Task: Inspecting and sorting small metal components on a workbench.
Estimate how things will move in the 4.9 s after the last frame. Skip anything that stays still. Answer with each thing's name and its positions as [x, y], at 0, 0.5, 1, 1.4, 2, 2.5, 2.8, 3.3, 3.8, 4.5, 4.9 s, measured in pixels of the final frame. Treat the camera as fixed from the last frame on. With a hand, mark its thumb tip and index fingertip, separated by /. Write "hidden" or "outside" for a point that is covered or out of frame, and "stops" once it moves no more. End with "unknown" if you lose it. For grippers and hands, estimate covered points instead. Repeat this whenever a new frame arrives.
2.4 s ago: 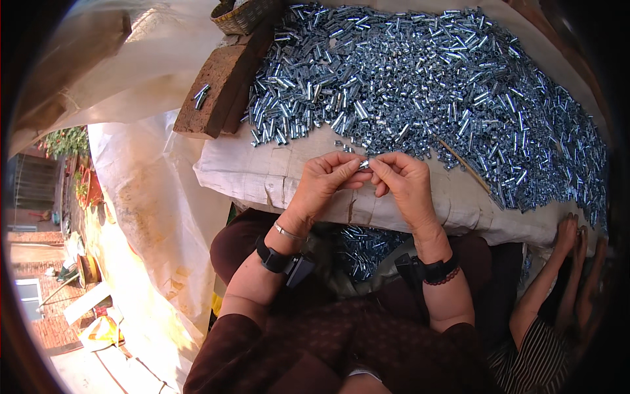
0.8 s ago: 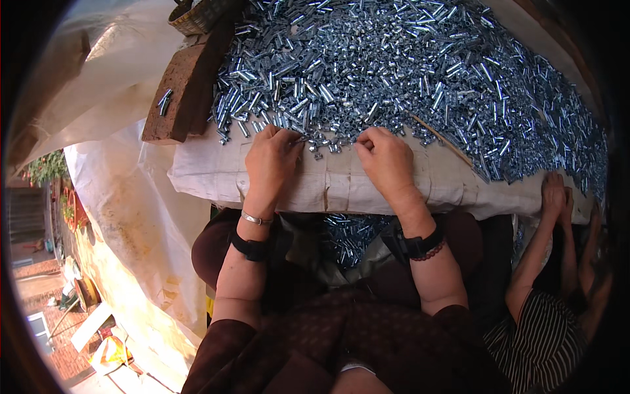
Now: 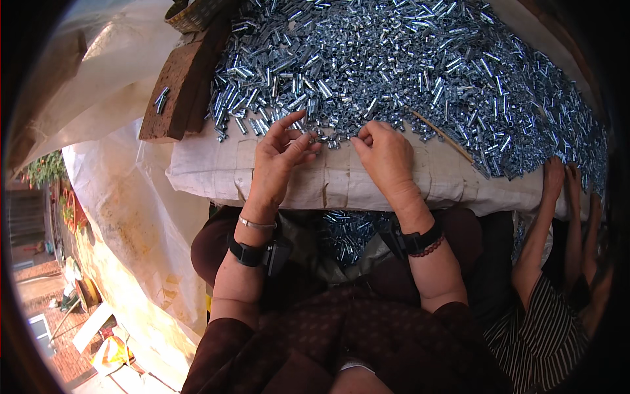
silver metal sleeve: [308, 138] [310, 135] [315, 136] [330, 140] [331, 141] [341, 176] hidden hidden hidden hidden hidden
silver metal sleeve: hidden hidden hidden hidden hidden hidden hidden [313, 131] [327, 139] [321, 140] [332, 141]
left hand: [310, 136]/[306, 120] [305, 132]/[302, 121] [310, 135]/[312, 127] [325, 146]/[329, 135] [324, 145]/[329, 136] [330, 166]/[336, 158] [307, 122]/[298, 113] [313, 131]/[308, 127] [325, 145]/[327, 136] [306, 135]/[309, 131] [325, 146]/[329, 137]
right hand: [359, 139]/[366, 139] [362, 137]/[370, 139] [340, 137]/[342, 138] [347, 133]/[345, 135] [345, 133]/[341, 137] [356, 132]/[354, 138] [347, 140]/[349, 133] [350, 144]/[358, 144] [345, 137]/[345, 137] [338, 140]/[336, 141] [347, 134]/[343, 136]

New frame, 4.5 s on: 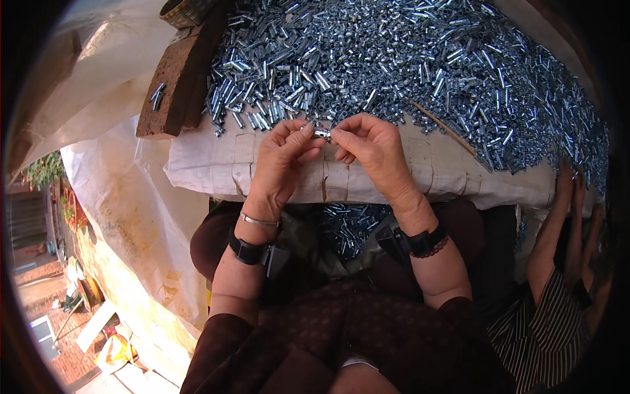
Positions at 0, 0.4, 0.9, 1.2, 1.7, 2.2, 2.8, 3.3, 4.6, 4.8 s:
silver metal sleeve: [319, 133] [331, 134] [331, 132] [332, 136] hidden hidden hidden hidden hidden hidden
silver metal sleeve: hidden hidden hidden hidden hidden [257, 127] [272, 137] [304, 133] [321, 134] [320, 135]
left hand: [304, 128]/[307, 123] [323, 139]/[328, 129] [323, 138]/[327, 131] [325, 141]/[330, 134] [298, 146]/[303, 137] [260, 132]/[261, 123] [275, 140]/[271, 132] [299, 129]/[300, 119] [310, 134]/[320, 131] [310, 135]/[319, 131]
right hand: [336, 133]/[334, 134] [346, 126]/[342, 129] [345, 126]/[338, 130] [346, 130]/[340, 136] [347, 133]/[349, 133] [342, 137]/[341, 133] [345, 132]/[356, 132] [332, 132]/[333, 133] stops

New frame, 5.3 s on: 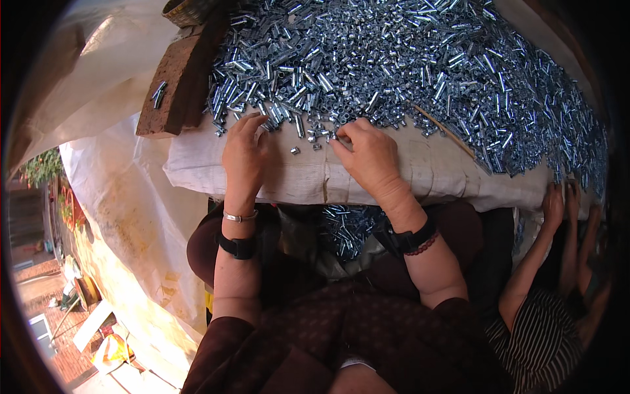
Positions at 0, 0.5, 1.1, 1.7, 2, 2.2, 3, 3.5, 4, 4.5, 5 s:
silver metal sleeve: [265, 126] [273, 137] [306, 132] [324, 138] [323, 137] [323, 137] hidden hidden hidden hidden hidden
silver metal sleeve: hidden hidden hidden [281, 128] [281, 128] [281, 128] [281, 132] [322, 137] [324, 137] [324, 138] hidden
left hand: [265, 131]/[268, 117] [280, 142]/[273, 133] [302, 131]/[305, 123] [316, 143]/[321, 134] [315, 142]/[320, 133] [314, 143]/[319, 134] [283, 134]/[279, 126] [315, 141]/[317, 135] [319, 142]/[323, 134] [318, 143]/[322, 136] [281, 126]/[281, 115]
right hand: [341, 140]/[344, 135] [341, 140]/[346, 137] [331, 136]/[332, 137] [338, 131]/[336, 133] [337, 132]/[333, 133] [333, 134]/[331, 135] [330, 142]/[336, 140] [337, 131]/[337, 133] [338, 131]/[335, 132] stops

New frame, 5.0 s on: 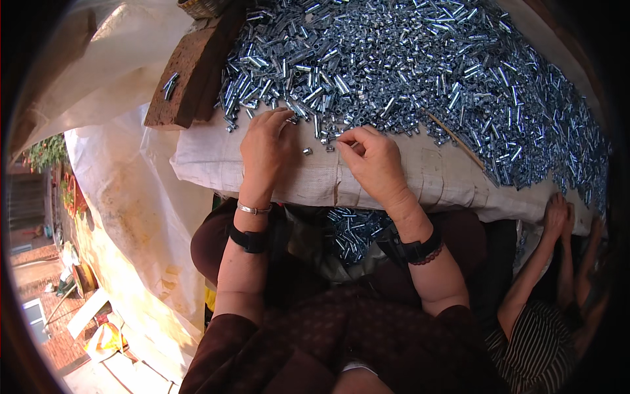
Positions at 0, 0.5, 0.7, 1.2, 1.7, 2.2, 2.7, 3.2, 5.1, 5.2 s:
silver metal sleeve: [291, 120] [303, 122] [316, 133] [337, 137] [337, 138] [339, 189] hidden hidden hidden hidden
left hand: [293, 126]/[294, 115] [304, 125]/[301, 120] [307, 124]/[306, 118] [323, 136]/[326, 128] [332, 145]/[334, 135] [335, 169]/[336, 161] [323, 129]/[314, 126] [323, 130]/[317, 124] [305, 128]/[306, 118] [299, 125]/[301, 115]
right hand: [343, 144]/[344, 140] [336, 152]/[339, 150] [340, 146]/[344, 143] [350, 131]/[348, 134] [351, 131]/[347, 135] [362, 131]/[361, 137] [342, 136]/[349, 138] [352, 136]/[356, 136] [379, 129]/[380, 130] [378, 129]/[380, 130]

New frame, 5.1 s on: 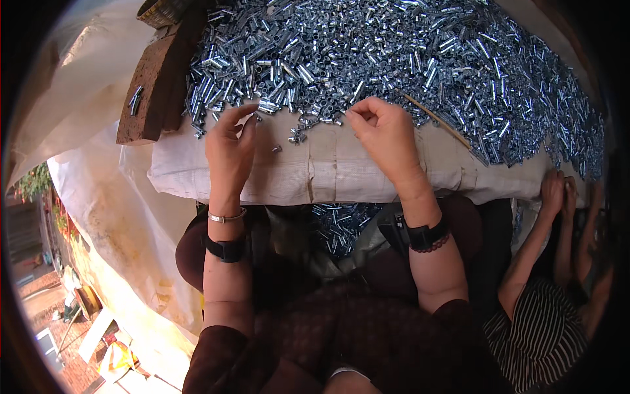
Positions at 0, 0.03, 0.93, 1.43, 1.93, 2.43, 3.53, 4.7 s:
silver metal sleeve: hidden hidden [269, 132] [299, 129] [303, 137] [307, 135] hidden hidden
silver metal sleeve: hidden hidden [276, 117] [276, 117] [276, 117] [276, 117] [278, 118] [305, 133]
left hand: [271, 126]/[271, 116] [265, 124]/[266, 113] [271, 138]/[267, 127] [295, 134]/[296, 127] [303, 141]/[306, 131] [302, 140]/[306, 130] [280, 125]/[279, 115] [294, 135]/[305, 130]
right hand: [349, 117]/[351, 118] [348, 117]/[350, 119] [341, 127]/[343, 126] [328, 126]/[331, 124] [321, 124]/[320, 127] [321, 124]/[318, 129] [330, 125]/[336, 126] [319, 125]/[318, 125]

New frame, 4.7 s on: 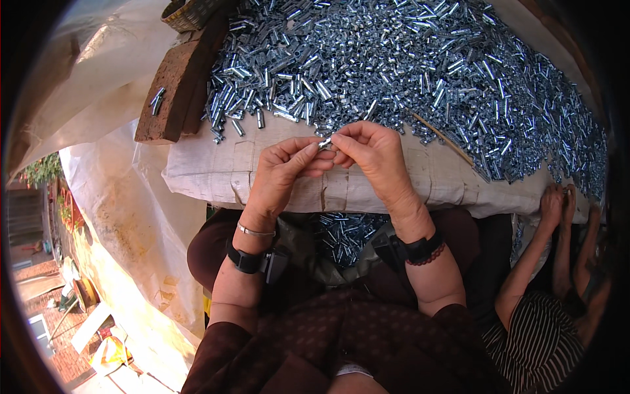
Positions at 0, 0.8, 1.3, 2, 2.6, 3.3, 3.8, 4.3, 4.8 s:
silver metal sleeve: [260, 118] [260, 118] [261, 117] [303, 135] [317, 145] [321, 149] hidden hidden hidden
left hand: [311, 145]/[321, 141] [314, 150]/[321, 144] [263, 119]/[254, 120] [300, 141]/[302, 133] [312, 149]/[316, 139] [317, 151]/[322, 139] [357, 223]/[359, 207] [378, 249]/[379, 236] [373, 273]/[376, 262]
right hand: [336, 137]/[334, 137] [337, 139]/[335, 143] [324, 148]/[325, 144] [337, 154]/[338, 148] [334, 135]/[332, 137] [338, 136]/[332, 140] [416, 258]/[413, 255] [403, 335]/[404, 331] [396, 341]/[398, 334]

